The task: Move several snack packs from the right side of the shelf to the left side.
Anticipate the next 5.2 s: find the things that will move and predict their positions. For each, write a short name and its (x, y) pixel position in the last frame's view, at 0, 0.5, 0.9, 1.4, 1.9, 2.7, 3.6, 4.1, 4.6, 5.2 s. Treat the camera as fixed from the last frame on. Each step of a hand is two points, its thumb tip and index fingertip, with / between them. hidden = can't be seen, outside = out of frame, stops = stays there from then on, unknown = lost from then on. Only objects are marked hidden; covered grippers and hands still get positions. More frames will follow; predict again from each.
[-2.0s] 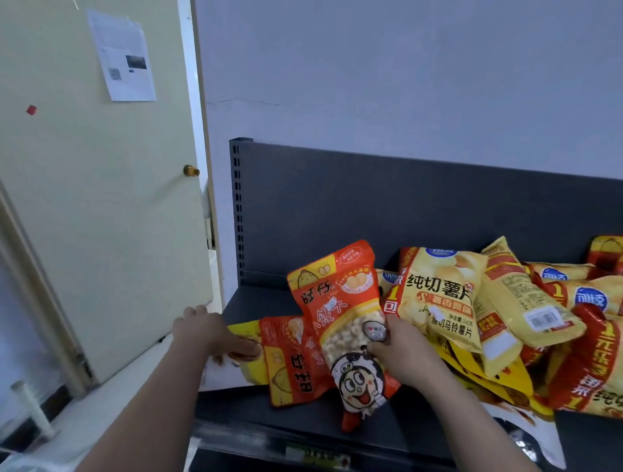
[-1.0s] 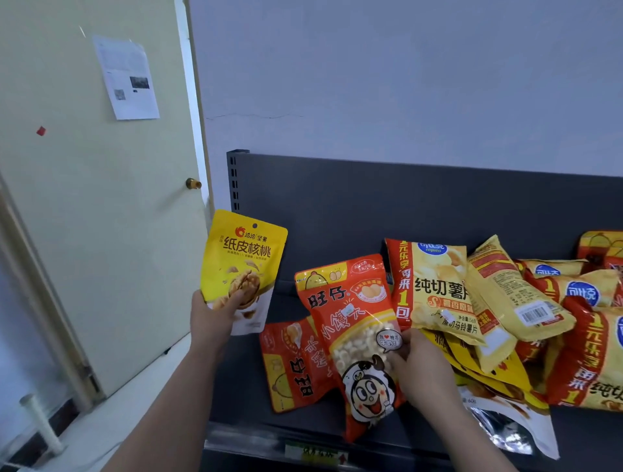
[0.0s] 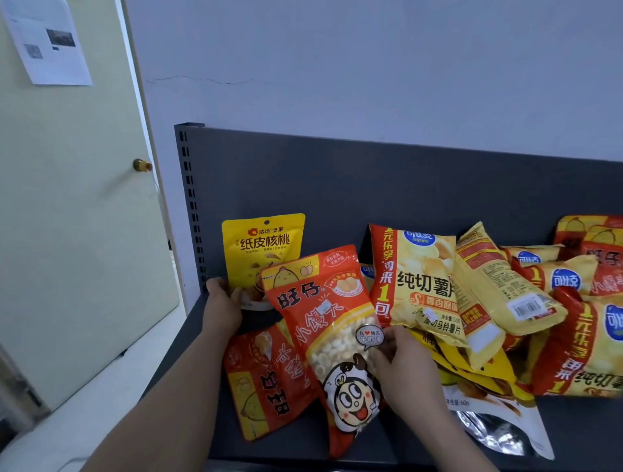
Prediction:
red Wangzai snack bag with cow-costume boy: (328, 343) (329, 343) (329, 343) (336, 318) (522, 301) outside outside outside outside outside
left hand: (239, 288)/(226, 286) (221, 275)/(222, 281) (227, 269)/(213, 268) (342, 354)/(331, 319) (520, 342)/(506, 290) outside outside/(617, 335) outside (570, 416)/(546, 383) (337, 385)/(299, 340)
right hand: (373, 347)/(376, 336) (373, 346)/(376, 337) (373, 346)/(375, 337) (382, 346)/(384, 337) (614, 333)/(575, 320) outside outside outside outside/(607, 360) (387, 365)/(382, 321)

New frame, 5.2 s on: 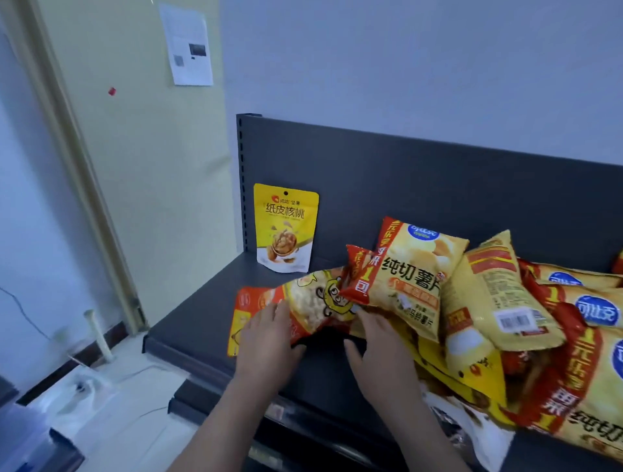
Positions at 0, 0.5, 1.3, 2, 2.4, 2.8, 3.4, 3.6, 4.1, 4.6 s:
red Wangzai snack bag with bee-costume boy: (297, 308) (273, 307) (226, 312) (269, 290) (352, 289) (592, 332) outside outside outside outside
yellow and red potato chip bag: (409, 272) (400, 282) (296, 289) stops
left hand: (306, 337)/(286, 293) (244, 316)/(267, 295) (187, 312)/(207, 302) (256, 345)/(235, 261) (342, 300)/(304, 229) (595, 359)/(523, 262) outside outside outside (601, 452)/(581, 417)
right hand: (346, 330)/(357, 295) (347, 312)/(360, 291) (240, 306)/(250, 305) (268, 297)/(277, 281) (370, 303)/(374, 284) outside outside outside outside outside

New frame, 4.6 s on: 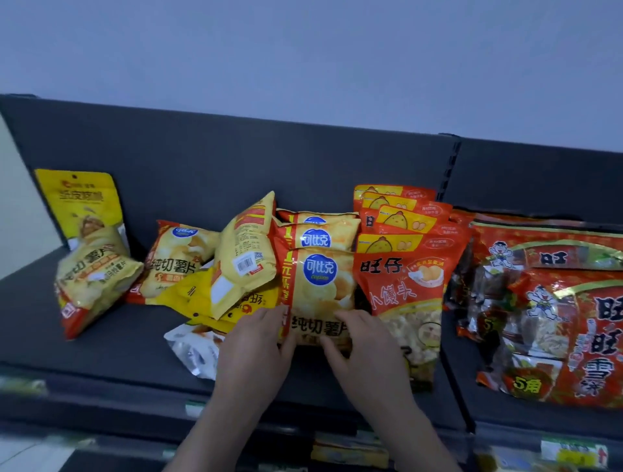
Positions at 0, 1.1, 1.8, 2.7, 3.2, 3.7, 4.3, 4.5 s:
yellow and red potato chip bag: (95, 277) (122, 282) (104, 299) (105, 292) (105, 292) (56, 282) (102, 244) (85, 239)
yellow and red potato chip bag: (177, 261) (164, 245) (172, 266) (159, 231) (161, 205) stops
left hand: (295, 340)/(286, 319) (65, 277)/(57, 271) (104, 252)/(102, 264) (145, 232)/(138, 217) (94, 230)/(80, 216) (43, 270)/(48, 293) (126, 270)/(122, 237) (124, 271)/(119, 240)
right hand: (322, 338)/(331, 314) (111, 251)/(132, 256) (166, 254)/(190, 237) (154, 241)/(188, 210) (148, 240)/(168, 226) (69, 272)/(96, 265) (136, 279)/(165, 242) (136, 280)/(167, 241)

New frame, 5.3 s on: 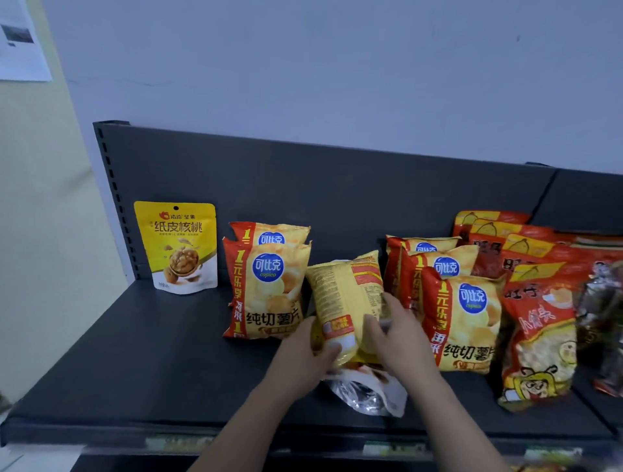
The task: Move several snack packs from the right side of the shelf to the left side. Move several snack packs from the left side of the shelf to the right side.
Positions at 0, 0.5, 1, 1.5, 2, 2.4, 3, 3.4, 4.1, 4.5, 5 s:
yellow and red potato chip bag: (348, 302) (377, 289) (293, 329) (267, 306) (238, 305) (243, 314) (255, 324) (251, 326) stops
yellow walnut pouch: (363, 322) (363, 322) (363, 322) (363, 322) (363, 322) (363, 322) (363, 322) (363, 322) (354, 305) (371, 311) (397, 317)
left hand: (341, 341)/(329, 321) (362, 291)/(351, 291) (294, 327)/(268, 292) (261, 346)/(224, 291) (226, 335)/(207, 304) (234, 338)/(229, 284) (254, 363)/(225, 306) (248, 333)/(209, 290) (337, 341)/(333, 335) (333, 294)/(340, 278) (379, 325)/(362, 305)
right hand: (367, 313)/(383, 288) (414, 281)/(434, 243) (322, 283)/(327, 301) (306, 266)/(299, 287) (312, 299)/(323, 284) (243, 373)/(281, 304) (261, 367)/(277, 323) (303, 349)/(327, 310) (387, 333)/(383, 315) (421, 270)/(403, 252) (441, 270)/(448, 297)

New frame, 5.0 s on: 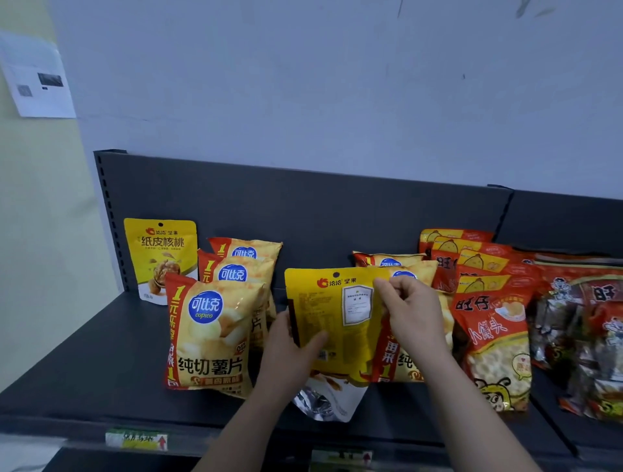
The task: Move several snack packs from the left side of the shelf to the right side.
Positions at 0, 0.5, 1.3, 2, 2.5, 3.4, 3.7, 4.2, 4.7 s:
yellow walnut pouch: (336, 321) (296, 292) (61, 287) (143, 290) (167, 275) (160, 269) stops
left hand: (323, 330)/(310, 311) (258, 282)/(257, 287) (40, 286)/(32, 295) (122, 326)/(116, 306) (143, 310)/(138, 297) (147, 309)/(141, 292) (136, 317)/(126, 295) (98, 321)/(98, 299) (192, 348)/(192, 327)
right hand: (377, 277)/(383, 302) (340, 281)/(347, 292) (24, 365)/(62, 271) (153, 304)/(151, 293) (171, 315)/(198, 288) (173, 312)/(195, 292) (164, 325)/(193, 302) (118, 333)/(143, 308) (200, 352)/(206, 343)

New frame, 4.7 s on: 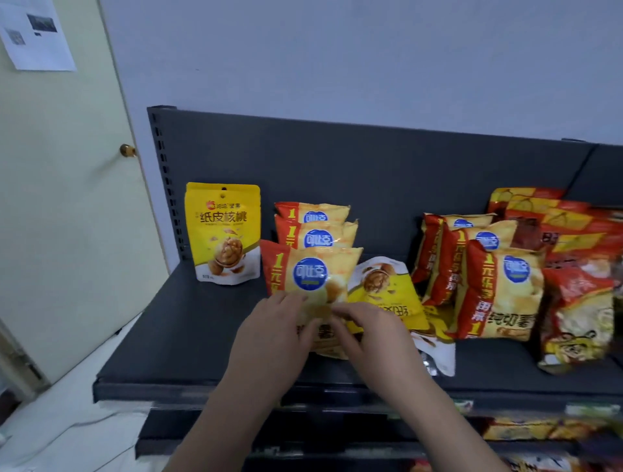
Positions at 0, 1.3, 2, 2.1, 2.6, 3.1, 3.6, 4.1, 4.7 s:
yellow walnut pouch: (386, 292) (442, 277) (470, 237) (449, 227) (207, 208) (220, 249) stops
left hand: (322, 315)/(311, 295) (437, 226)/(438, 242) (452, 266)/(422, 239) (432, 265)/(405, 240) (197, 242)/(173, 235) (211, 268)/(192, 260) (212, 279)/(185, 259) (223, 304)/(215, 284) (417, 323)/(380, 312)
right hand: (329, 319)/(325, 309) (452, 344)/(455, 282) (498, 244)/(503, 260) (478, 235)/(482, 251) (236, 246)/(254, 204) (226, 280)/(255, 251) (225, 290)/(246, 265) (243, 299)/(245, 270) (446, 342)/(442, 328)

